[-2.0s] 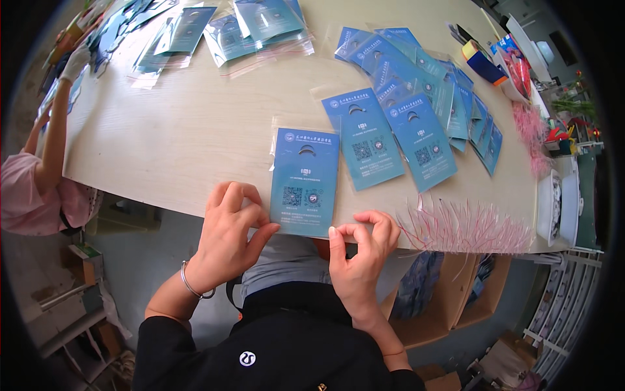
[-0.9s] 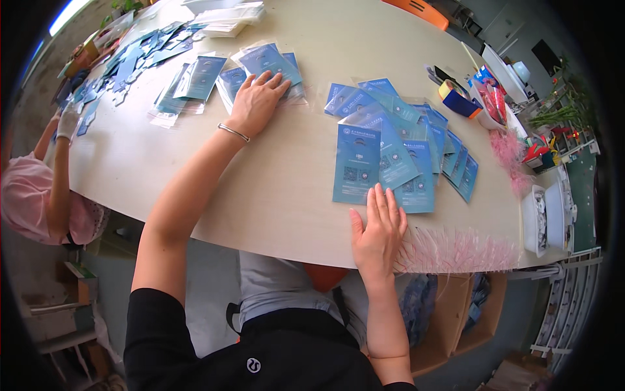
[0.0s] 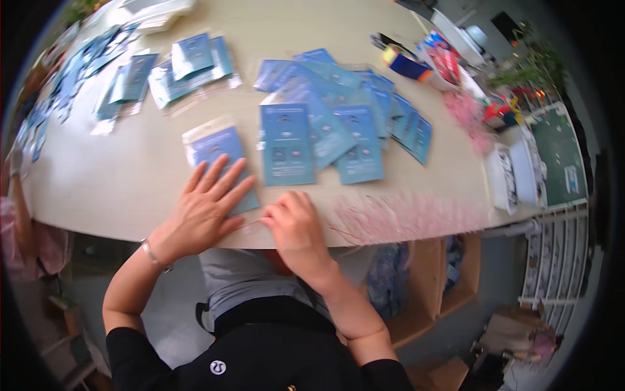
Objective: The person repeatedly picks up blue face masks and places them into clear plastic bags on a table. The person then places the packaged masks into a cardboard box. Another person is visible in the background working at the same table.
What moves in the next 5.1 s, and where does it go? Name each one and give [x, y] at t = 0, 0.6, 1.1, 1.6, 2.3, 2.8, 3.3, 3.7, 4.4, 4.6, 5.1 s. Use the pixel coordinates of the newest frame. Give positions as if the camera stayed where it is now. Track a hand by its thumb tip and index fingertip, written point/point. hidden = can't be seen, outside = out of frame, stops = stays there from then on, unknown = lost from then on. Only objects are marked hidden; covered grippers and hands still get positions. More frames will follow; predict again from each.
blue card in clear sleeve: [221, 168] [215, 164] [216, 165] [228, 192] [237, 204] [234, 200] [235, 203] [237, 202] stops
thin pink peel-off strip: [254, 225] [464, 232] [478, 219] hidden hidden hidden hidden hidden hidden hidden hidden
left hand: [239, 220]/[250, 177] [217, 216]/[230, 172] [220, 214]/[231, 171] [237, 255]/[249, 207] [225, 280]/[232, 244] [226, 257]/[216, 250] [223, 256]/[214, 251] [222, 252]/[212, 246] stops
right hand: [264, 220]/[270, 217] [471, 225]/[467, 222] [474, 222]/[473, 224] [409, 222]/[419, 211] [271, 253]/[274, 248] [271, 252]/[276, 243] [271, 256]/[271, 247] [271, 246]/[277, 243] [273, 245]/[280, 244] [273, 244]/[280, 241] [270, 251]/[276, 246]

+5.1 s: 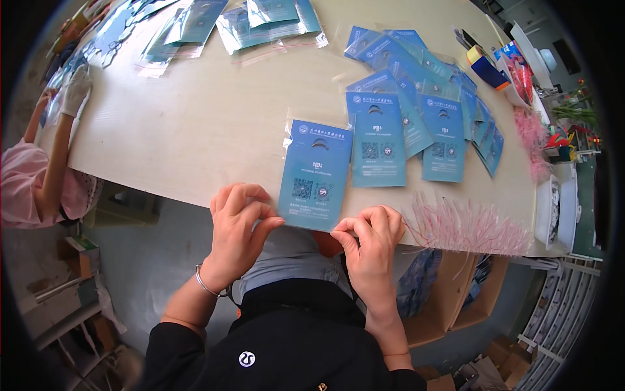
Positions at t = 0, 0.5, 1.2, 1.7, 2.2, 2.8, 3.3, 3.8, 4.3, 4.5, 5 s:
blue card in clear sleeve: [315, 175] [316, 174] [311, 168] [389, 113] [367, 121] stops
blue card in clear sleeve: [272, 9] [272, 9] [272, 9] [277, 2] [298, 101] [307, 143] [310, 135] [302, 131] [316, 138] [306, 159] [306, 170]
thin pink peel-off strip: hidden hidden hidden hidden hidden [328, 221] [477, 243] [522, 248] [536, 243] hidden hidden
left hand: [277, 222]/[267, 217] [276, 220]/[266, 219] [276, 216]/[290, 210] [265, 44]/[277, 12] [263, 135]/[282, 111] [314, 210]/[346, 188] [297, 202]/[331, 178] [282, 199]/[315, 174] [288, 203]/[324, 175] [293, 220]/[314, 185] [292, 240]/[305, 216]
right hand: [331, 234]/[340, 229] [337, 225]/[346, 227] [311, 230]/[321, 204] [343, 184]/[390, 144] [354, 183]/[381, 151] [351, 227]/[352, 217] [352, 288]/[361, 287] [521, 251]/[520, 253] [538, 250]/[539, 246] [474, 233]/[485, 223] [335, 234]/[336, 229]

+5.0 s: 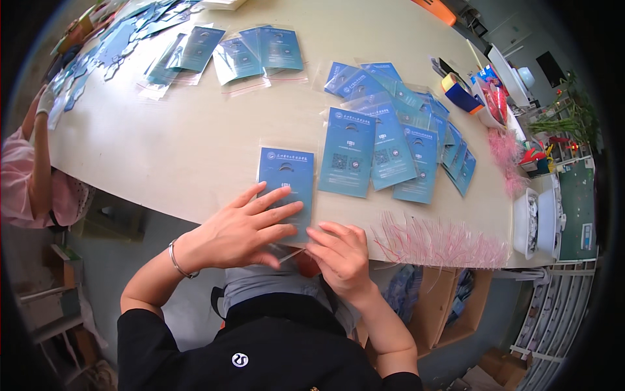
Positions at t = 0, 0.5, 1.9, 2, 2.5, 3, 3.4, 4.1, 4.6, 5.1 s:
blue card in clear sleeve: [285, 194] [283, 195] [379, 144] stops
blue card in clear sleeve: [280, 48] [280, 48] [280, 48] [280, 48] [272, 167] [272, 170] [271, 160] [270, 155] [273, 156] [278, 185]
thin pink peel-off strip: hidden hidden hidden hidden [260, 223] [284, 231] [275, 242] [501, 261] [499, 262] hidden
left hand: [273, 257]/[285, 234] [256, 245]/[250, 240] [243, 109]/[252, 83] [261, 74]/[264, 65] [235, 217]/[246, 200] [284, 224]/[303, 186] [268, 215]/[293, 178] [264, 207]/[271, 169] [262, 206]/[274, 169] [278, 240]/[290, 202]
right hand: [312, 252]/[312, 247] [307, 243]/[318, 238] [328, 206]/[344, 181] [328, 204]/[347, 178] [324, 221]/[327, 200] [298, 244]/[301, 230] [284, 245]/[291, 244] [500, 263]/[495, 264] [497, 265]/[495, 266] [337, 258]/[333, 236]

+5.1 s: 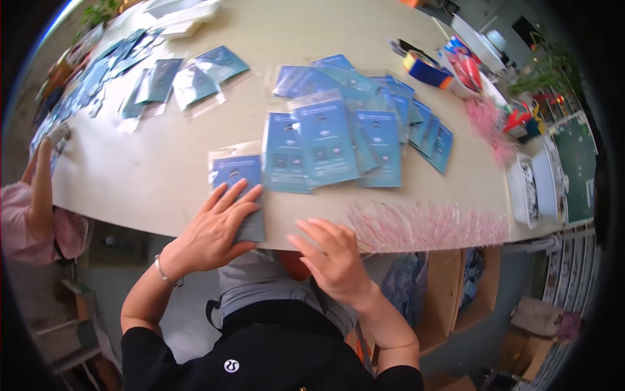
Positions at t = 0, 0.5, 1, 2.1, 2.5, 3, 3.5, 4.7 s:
blue card in clear sleeve: [237, 194] [238, 202] [243, 201] [245, 199] [241, 196] [284, 143] [282, 148] [282, 148]
blue card in clear sleeve: [195, 86] [195, 86] [195, 86] [195, 86] [195, 86] [190, 81] [228, 185] [226, 172]
thin pink peel-off strip: hidden hidden hidden hidden hidden hidden [259, 233] [484, 245]
left hand: [251, 246]/[255, 208] [247, 269]/[252, 234] [229, 253]/[218, 246] [228, 240]/[217, 240] [221, 242]/[235, 234] [205, 112]/[196, 87] [241, 240]/[244, 201] [227, 219]/[246, 185]
right hand: [309, 256]/[297, 234] [276, 256]/[272, 249] [273, 250]/[280, 246] [280, 242]/[288, 242] [271, 251]/[265, 229] [288, 196]/[309, 168] [283, 228]/[278, 215] [483, 244]/[480, 247]

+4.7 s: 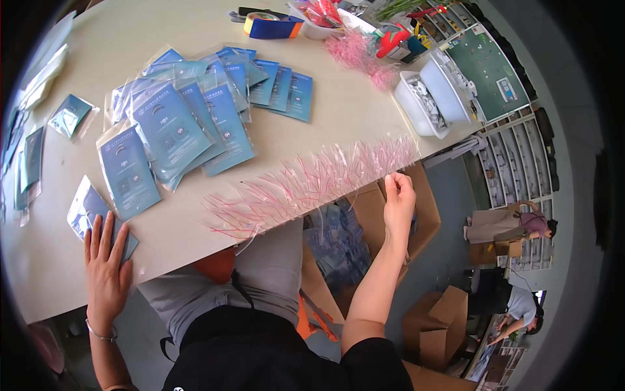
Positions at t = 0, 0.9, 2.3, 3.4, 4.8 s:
blue card in clear sleeve: [101, 220] [119, 235] [119, 244] [141, 196] [126, 202]
blue card in clear sleeve: hidden hidden hidden [68, 181] [74, 228]
left hand: [122, 262]/[122, 223] [154, 280]/[155, 242] [136, 286]/[135, 279] [70, 219]/[74, 203] [100, 257]/[90, 223]
right hand: [385, 175]/[384, 179] [187, 267]/[168, 259] [170, 260]/[168, 254] [178, 233]/[176, 207] [297, 218]/[298, 222]

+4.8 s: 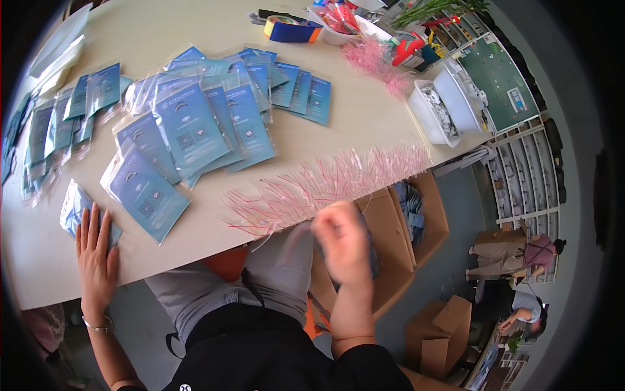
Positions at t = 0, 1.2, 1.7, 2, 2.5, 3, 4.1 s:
blue card in clear sleeve: [86, 215] [94, 219] [126, 240] [131, 239] [132, 229] [130, 229] [126, 195]
pile of sleeved blue cards: [205, 122] [205, 122] [205, 122] [205, 122] [205, 122] [205, 122] [196, 113]
left hand: [110, 247]/[103, 212] [119, 258]/[112, 219] [154, 285]/[148, 258] [146, 301]/[132, 287] [136, 276]/[125, 277] [131, 273]/[125, 269] [133, 200]/[101, 182]
right hand: [316, 218]/[317, 222] [403, 184]/[411, 186] [173, 271]/[163, 266] [172, 271]/[171, 268] [166, 257]/[174, 254] [165, 255]/[174, 249] [277, 76]/[312, 64]

